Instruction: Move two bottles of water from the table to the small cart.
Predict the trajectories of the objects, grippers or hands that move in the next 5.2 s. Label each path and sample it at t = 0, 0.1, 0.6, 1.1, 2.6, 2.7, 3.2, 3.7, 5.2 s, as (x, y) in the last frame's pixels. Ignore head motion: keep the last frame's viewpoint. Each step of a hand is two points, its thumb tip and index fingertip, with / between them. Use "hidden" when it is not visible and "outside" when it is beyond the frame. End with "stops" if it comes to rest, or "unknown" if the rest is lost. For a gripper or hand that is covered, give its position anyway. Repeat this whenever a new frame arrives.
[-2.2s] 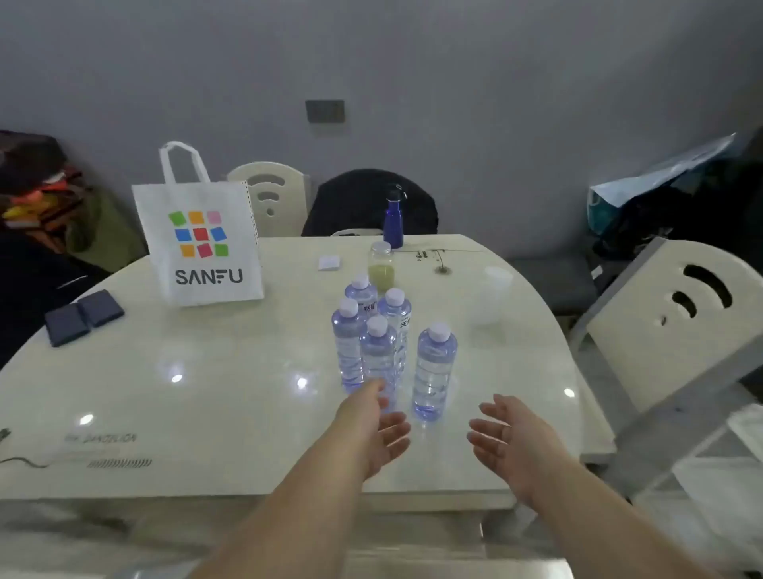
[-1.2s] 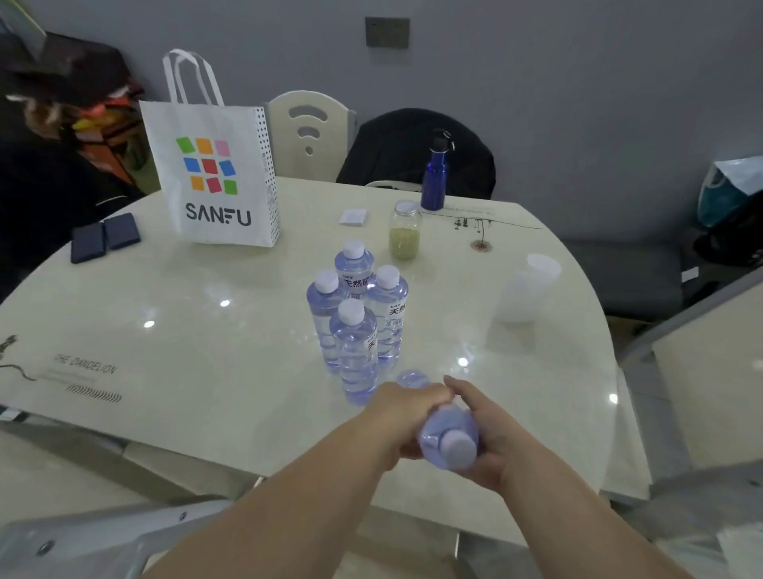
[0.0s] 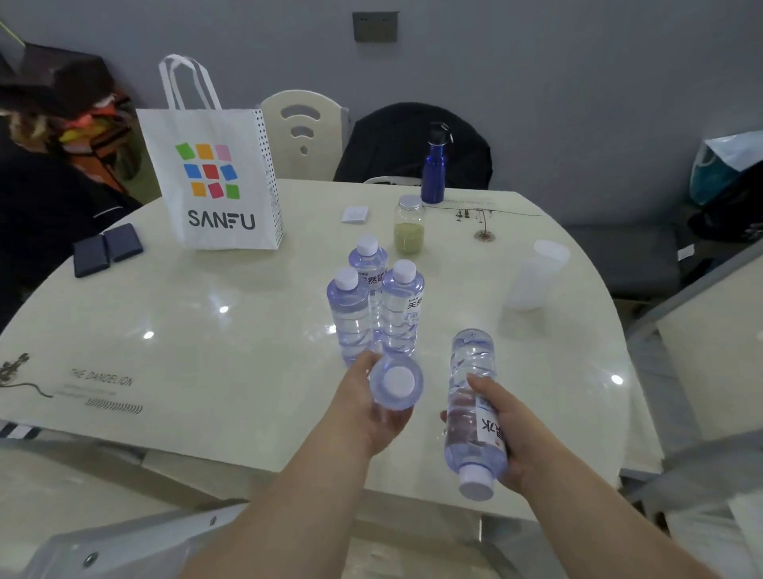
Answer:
clear plastic water bottle: (475, 409) (477, 410) (556, 485) outside outside outside outside outside outside
clear plastic water bottle: (392, 376) (395, 388) (445, 416) outside outside outside outside outside outside
left hand: (402, 358)/(401, 362) (405, 373)/(409, 377) (448, 401)/(492, 420) outside outside outside outside outside outside
right hand: (458, 381)/(454, 397) (463, 380)/(454, 397) (541, 445)/(508, 423) outside outside outside outside outside outside

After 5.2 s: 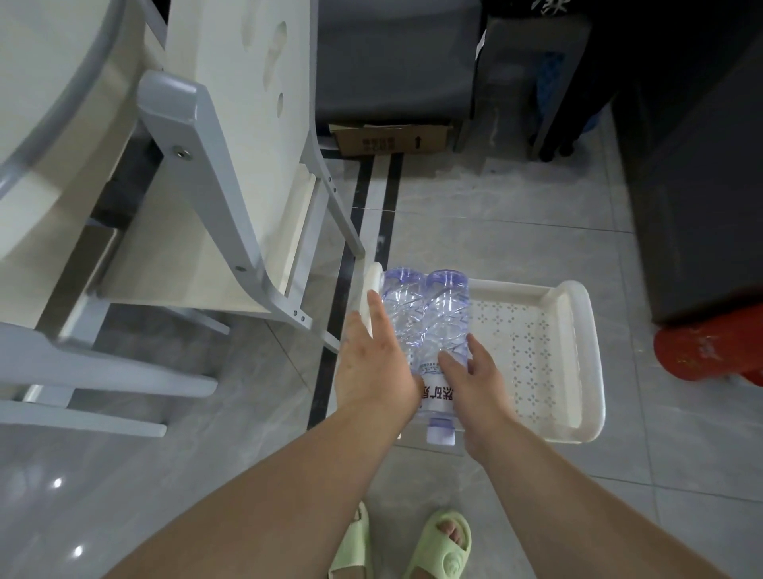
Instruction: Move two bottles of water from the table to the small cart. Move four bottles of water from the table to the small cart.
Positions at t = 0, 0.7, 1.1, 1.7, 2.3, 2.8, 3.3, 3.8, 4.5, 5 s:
left hand: (420, 374)/(369, 286) (402, 383)/(382, 341) (295, 399)/(284, 355) outside outside outside outside outside outside outside
right hand: (436, 356)/(463, 335) (484, 354)/(503, 332) (431, 365)/(415, 332) outside outside outside outside outside outside outside

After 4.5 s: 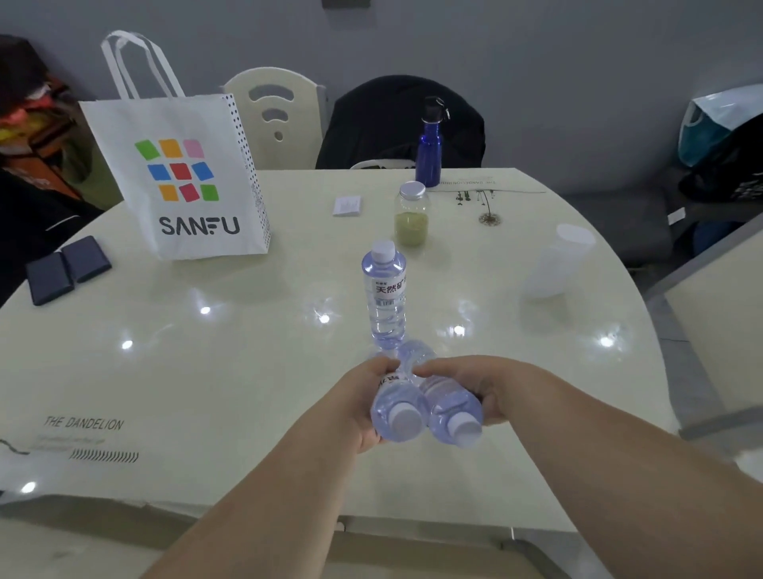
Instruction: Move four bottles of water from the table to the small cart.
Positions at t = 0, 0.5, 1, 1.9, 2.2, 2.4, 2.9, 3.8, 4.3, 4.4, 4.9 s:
clear plastic water bottle: (398, 398) (471, 421) outside outside outside outside outside outside outside outside outside
clear plastic water bottle: (441, 395) (536, 441) outside outside outside outside outside outside outside outside outside
left hand: (403, 364)/(414, 373) (502, 433)/(513, 423) outside outside outside outside outside outside outside outside outside
right hand: (412, 374)/(415, 393) (522, 428)/(508, 426) outside outside outside outside outside outside outside outside outside

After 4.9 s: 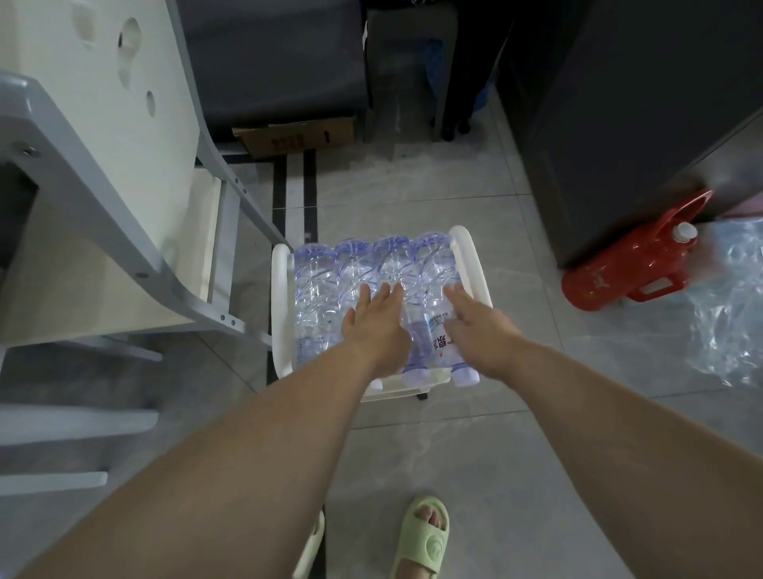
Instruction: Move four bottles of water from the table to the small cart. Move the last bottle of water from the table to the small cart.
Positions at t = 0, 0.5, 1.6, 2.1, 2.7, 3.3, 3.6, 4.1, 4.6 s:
left hand: (391, 329)/(393, 279) (352, 348)/(356, 320) unknown
right hand: (449, 319)/(442, 283) (478, 350)/(450, 334) outside unknown

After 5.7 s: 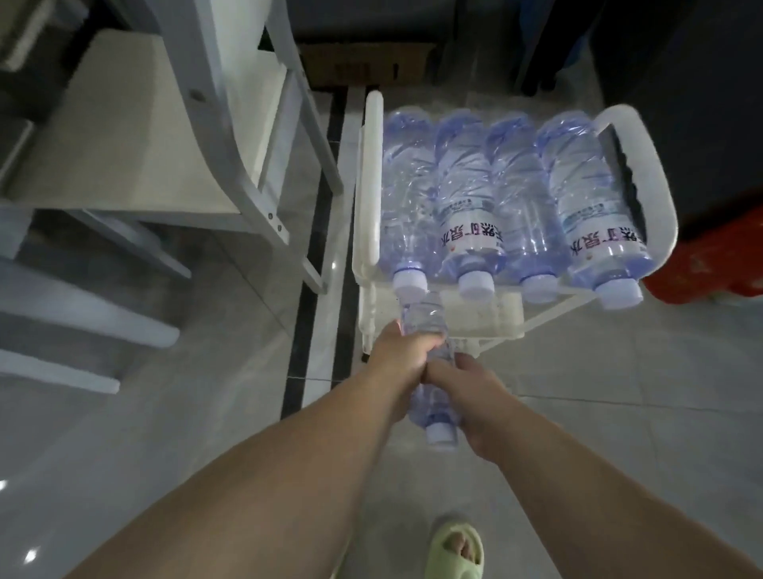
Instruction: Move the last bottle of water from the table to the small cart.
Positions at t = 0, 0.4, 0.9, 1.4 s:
clear plastic water bottle: (429, 370) (410, 322) (400, 302) (396, 304)
left hand: (445, 338)/(441, 327) (402, 331)/(408, 332) (387, 283)/(397, 296) (385, 281)/(397, 283)
right hand: (413, 375)/(413, 368) (392, 315)/(397, 312) (389, 296)/(411, 279) (386, 300)/(408, 274)

